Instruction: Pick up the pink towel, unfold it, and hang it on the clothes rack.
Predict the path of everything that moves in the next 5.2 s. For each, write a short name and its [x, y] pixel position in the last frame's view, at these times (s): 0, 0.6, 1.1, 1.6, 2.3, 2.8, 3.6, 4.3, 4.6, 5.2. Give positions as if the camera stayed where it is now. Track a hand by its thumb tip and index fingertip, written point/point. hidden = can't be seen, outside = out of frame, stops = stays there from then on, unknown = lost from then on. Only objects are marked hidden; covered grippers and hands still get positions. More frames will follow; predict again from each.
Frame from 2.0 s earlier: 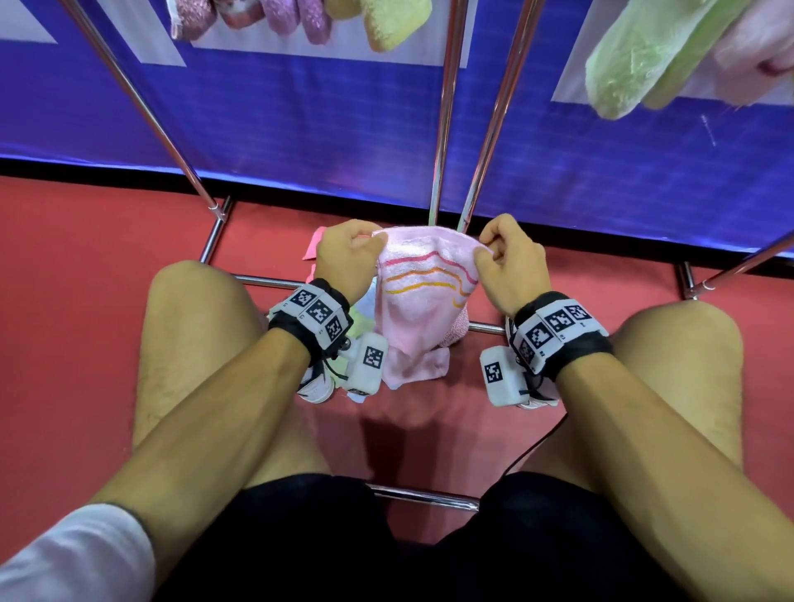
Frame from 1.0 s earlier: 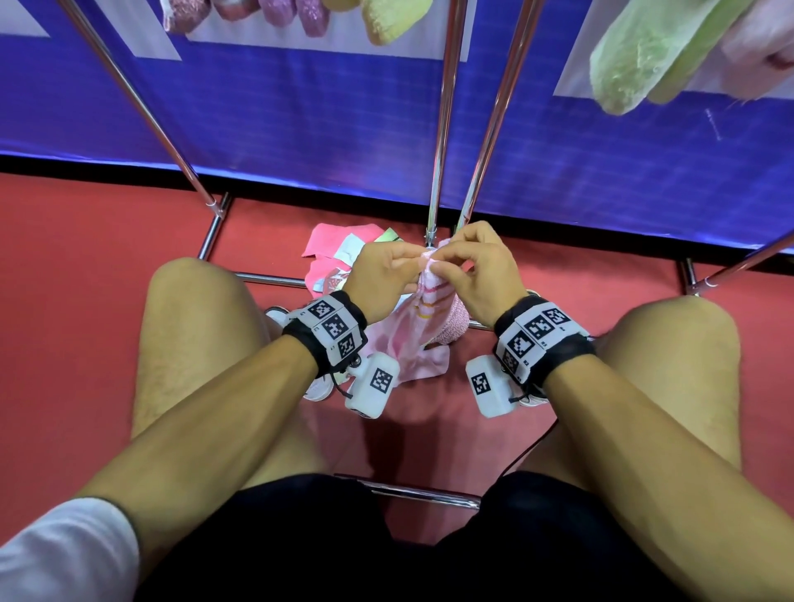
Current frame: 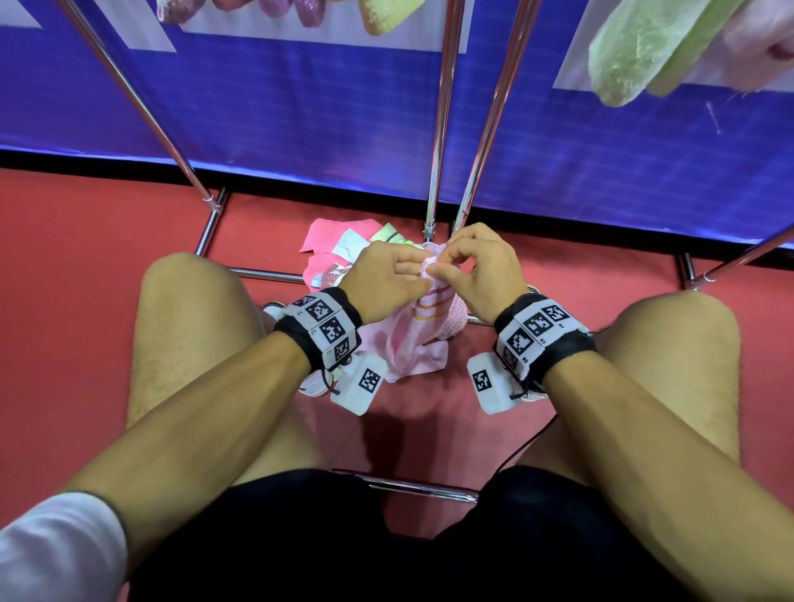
pink towel with red and orange stripes: [417, 323] [415, 307] [413, 304] [430, 209] outside hidden outside outside outside outside
left hand: [432, 283]/[439, 272] [412, 254]/[417, 227] [400, 239]/[401, 220] [403, 19]/outside unknown
right hand: [427, 268]/[439, 271] [440, 266]/[441, 247] [437, 241]/[441, 233] [478, 27]/[494, 9] unknown

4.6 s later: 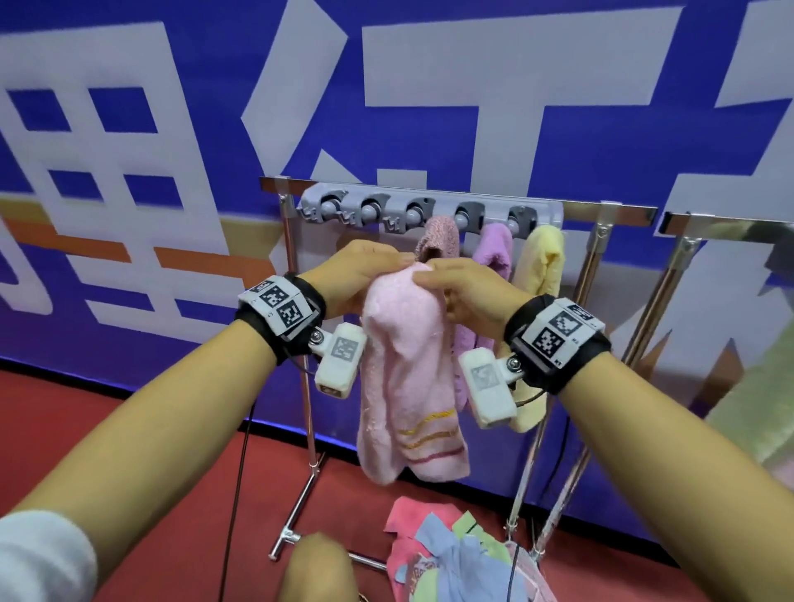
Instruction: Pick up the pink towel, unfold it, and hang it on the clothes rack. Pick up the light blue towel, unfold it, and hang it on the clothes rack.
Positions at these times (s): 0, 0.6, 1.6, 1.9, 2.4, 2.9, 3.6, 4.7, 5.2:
pink towel with red and orange stripes: [409, 366] [384, 307] [389, 266] [392, 293] [391, 299] [384, 300] [385, 295] [392, 390] [392, 390]
left hand: [420, 261]/[410, 277] [350, 252]/[365, 223] [363, 230]/[378, 195] [373, 235]/[395, 203] [395, 236]/[399, 213] [383, 247]/[390, 201] [375, 320]/[368, 290] [533, 367]/[528, 299] [541, 506]/[528, 439]
right hand: [402, 279]/[404, 277] [404, 235]/[426, 217] [416, 199]/[400, 196] [405, 226]/[392, 220] [414, 225]/[408, 228] [422, 238]/[416, 234] [414, 277]/[406, 269] [539, 360]/[544, 298] [572, 500]/[570, 434]

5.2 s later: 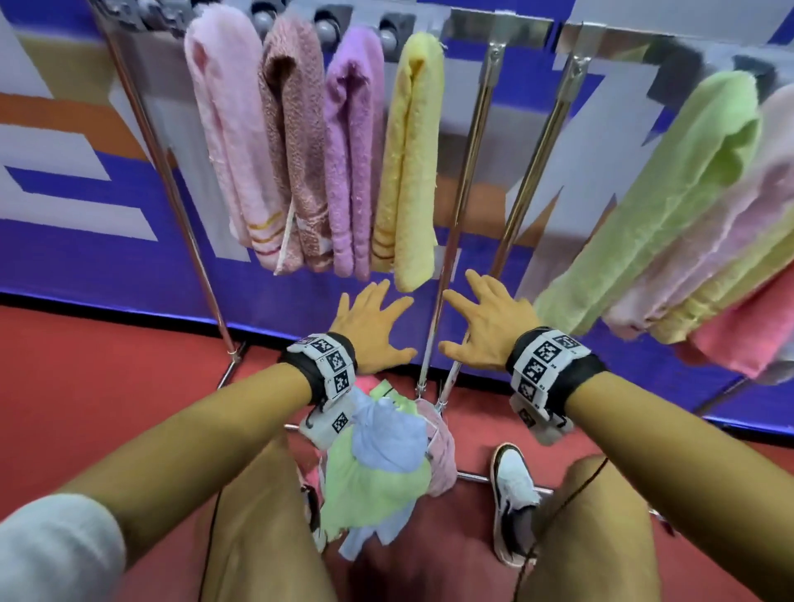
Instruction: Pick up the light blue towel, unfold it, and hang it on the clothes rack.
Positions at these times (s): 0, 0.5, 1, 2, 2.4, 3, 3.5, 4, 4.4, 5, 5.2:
light blue towel: [388, 434] [388, 434] [388, 434] [380, 428] [401, 421] [407, 464] [412, 476] [407, 496] [426, 476] [409, 493] [416, 495]
left hand: [414, 351]/[410, 295] [414, 386]/[403, 345] [382, 398]/[372, 367] [384, 411]/[375, 383] [409, 422]/[403, 421] [391, 447]/[383, 441] [395, 474]/[394, 472] [393, 476]/[404, 465] [390, 461]/[396, 453] [420, 476]/[408, 464] [410, 472]/[399, 475]
right hand: [439, 342]/[447, 286] [428, 396]/[435, 359] [404, 423]/[410, 400] [400, 436]/[398, 431] [412, 408]/[411, 401] [441, 436]/[433, 433] [448, 473]/[444, 457] [441, 467]/[431, 461] [464, 456]/[463, 445] [440, 464]/[431, 456] [437, 456]/[446, 468]

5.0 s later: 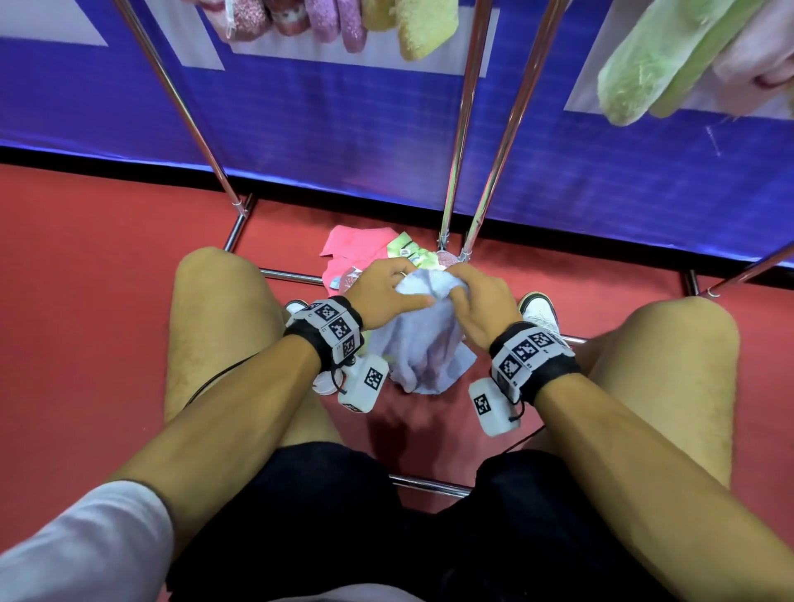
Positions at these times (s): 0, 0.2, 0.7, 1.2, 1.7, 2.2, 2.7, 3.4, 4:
light blue towel: [424, 333] [432, 334] [437, 321] [439, 315] [436, 320] [431, 323] [439, 330] [439, 335] [438, 338]
left hand: [430, 300]/[417, 289] [420, 298]/[407, 301] [412, 316]/[391, 304] [359, 293]/[356, 293] [334, 294]/[338, 295] [411, 264]/[407, 277] [435, 281]/[434, 269] [440, 279]/[445, 285] [434, 279]/[442, 271]
right hand: [453, 287]/[444, 281] [450, 277]/[460, 291] [484, 252]/[475, 250] [530, 250]/[521, 252] [535, 255]/[530, 266] [460, 277]/[451, 268] [453, 292]/[441, 283] [444, 285]/[449, 285] [442, 290]/[448, 292]

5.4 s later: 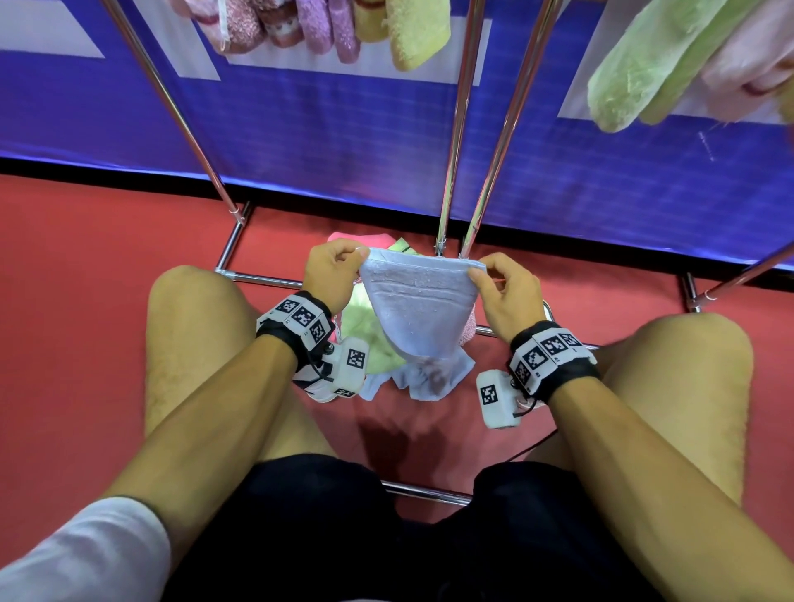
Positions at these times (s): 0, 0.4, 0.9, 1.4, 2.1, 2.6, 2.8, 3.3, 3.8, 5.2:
light blue towel: [422, 317] [430, 319] [435, 335] [433, 337] [433, 345] [432, 348] [429, 342] [432, 333] [427, 318] outside
left hand: [362, 252]/[369, 255] [387, 257]/[386, 263] [439, 278]/[438, 276] [440, 280]/[448, 275] [435, 285]/[444, 290] [441, 310]/[447, 297] [437, 293]/[440, 286] [424, 281]/[429, 262] [409, 253]/[413, 243] unknown
right hand: [473, 269]/[474, 277] [485, 269]/[486, 269] [454, 288]/[452, 285] [449, 287]/[439, 281] [442, 290]/[445, 292] [442, 296]/[453, 295] [458, 288]/[448, 284] [451, 294]/[461, 283] [452, 262]/[458, 251] unknown

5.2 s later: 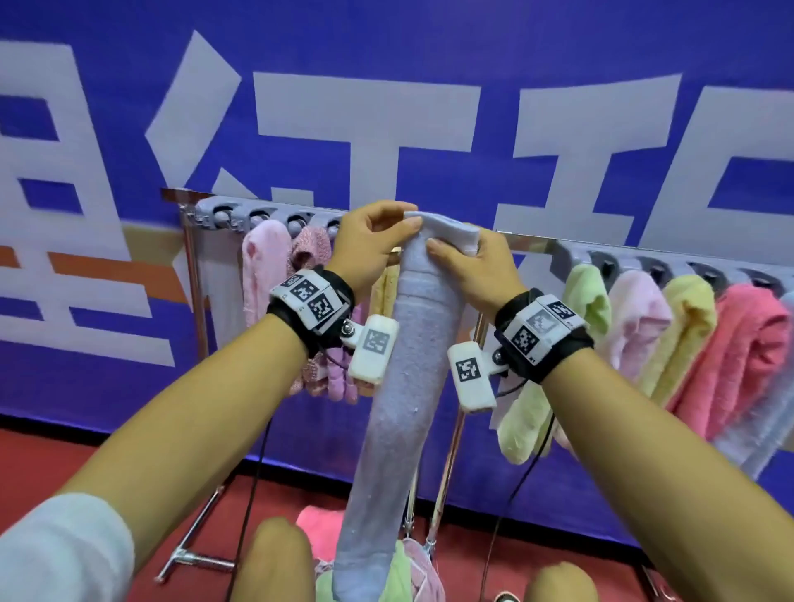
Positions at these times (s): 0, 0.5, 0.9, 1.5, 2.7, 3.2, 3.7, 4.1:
light blue towel: [403, 397] [418, 342] [402, 366] [428, 353] [307, 323] [230, 318] [185, 282] [193, 258]
left hand: [416, 222]/[416, 212] [420, 342]/[415, 346] [435, 284]/[436, 302] [452, 284]/[453, 305] [293, 294]/[286, 295] [229, 248]/[224, 255] [168, 207]/[174, 214] [190, 202]/[183, 208]
right hand: [432, 243]/[427, 226] [483, 193]/[482, 202] [478, 265]/[472, 258] [441, 298]/[449, 306] [316, 282]/[309, 290] [252, 258]/[255, 264] [193, 220]/[189, 223] [221, 203]/[219, 203]

